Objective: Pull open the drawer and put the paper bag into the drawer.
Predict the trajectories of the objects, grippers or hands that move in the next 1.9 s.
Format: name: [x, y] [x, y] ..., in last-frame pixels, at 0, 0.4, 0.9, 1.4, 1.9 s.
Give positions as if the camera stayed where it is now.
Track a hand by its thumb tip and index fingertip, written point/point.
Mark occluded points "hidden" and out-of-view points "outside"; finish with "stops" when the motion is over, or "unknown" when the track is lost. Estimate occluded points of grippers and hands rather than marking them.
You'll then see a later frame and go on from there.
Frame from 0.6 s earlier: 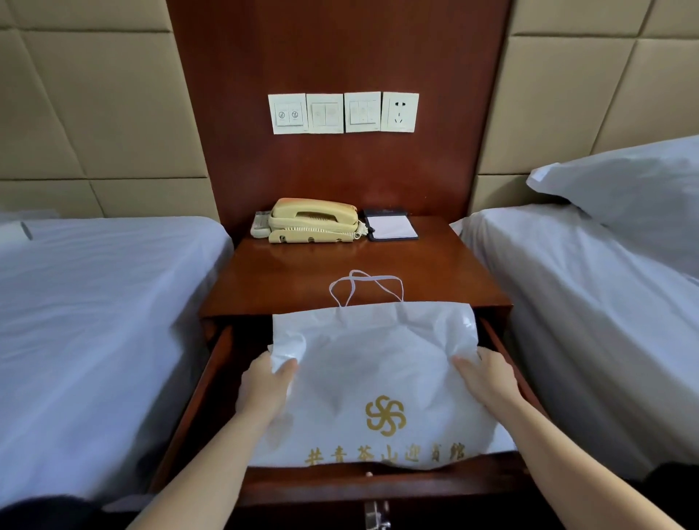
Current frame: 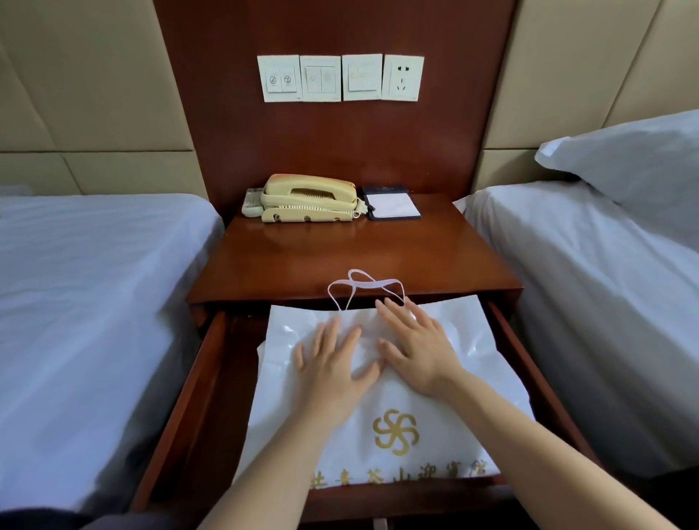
white paper bag with gold logo: [387, 396] [387, 379] [378, 355] [380, 362] [374, 334]
wooden nightstand drawer: [366, 470] [366, 470] [366, 470] [366, 470] [366, 388]
left hand: [382, 357]/[358, 322] [380, 343]/[353, 317] [373, 316]/[326, 294] [365, 366]/[343, 332] [367, 386]/[363, 365]
right hand: [382, 340]/[376, 300] [373, 319]/[389, 309] [384, 332]/[396, 300] [421, 382]/[416, 332] [404, 388]/[391, 332]

